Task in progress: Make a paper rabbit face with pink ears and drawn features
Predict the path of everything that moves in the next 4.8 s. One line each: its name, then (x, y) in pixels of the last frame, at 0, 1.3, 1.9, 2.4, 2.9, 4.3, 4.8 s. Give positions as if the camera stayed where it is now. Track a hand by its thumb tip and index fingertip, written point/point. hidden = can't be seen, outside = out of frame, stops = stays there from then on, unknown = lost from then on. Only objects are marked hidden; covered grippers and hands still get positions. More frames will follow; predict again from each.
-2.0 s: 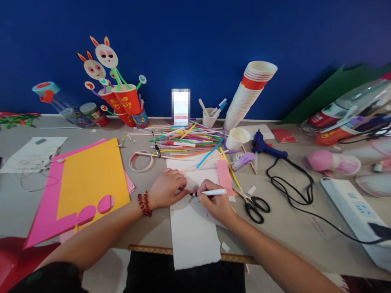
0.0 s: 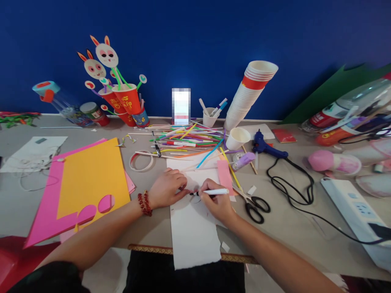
white marker with black tip: (211, 192) (211, 192) (219, 190) (219, 190) (218, 189) (216, 192) (217, 192)
right hand: (202, 192)/(202, 197) (202, 192)/(202, 197) (206, 188)/(206, 192) (208, 190)/(209, 195) (206, 190)/(207, 193) stops

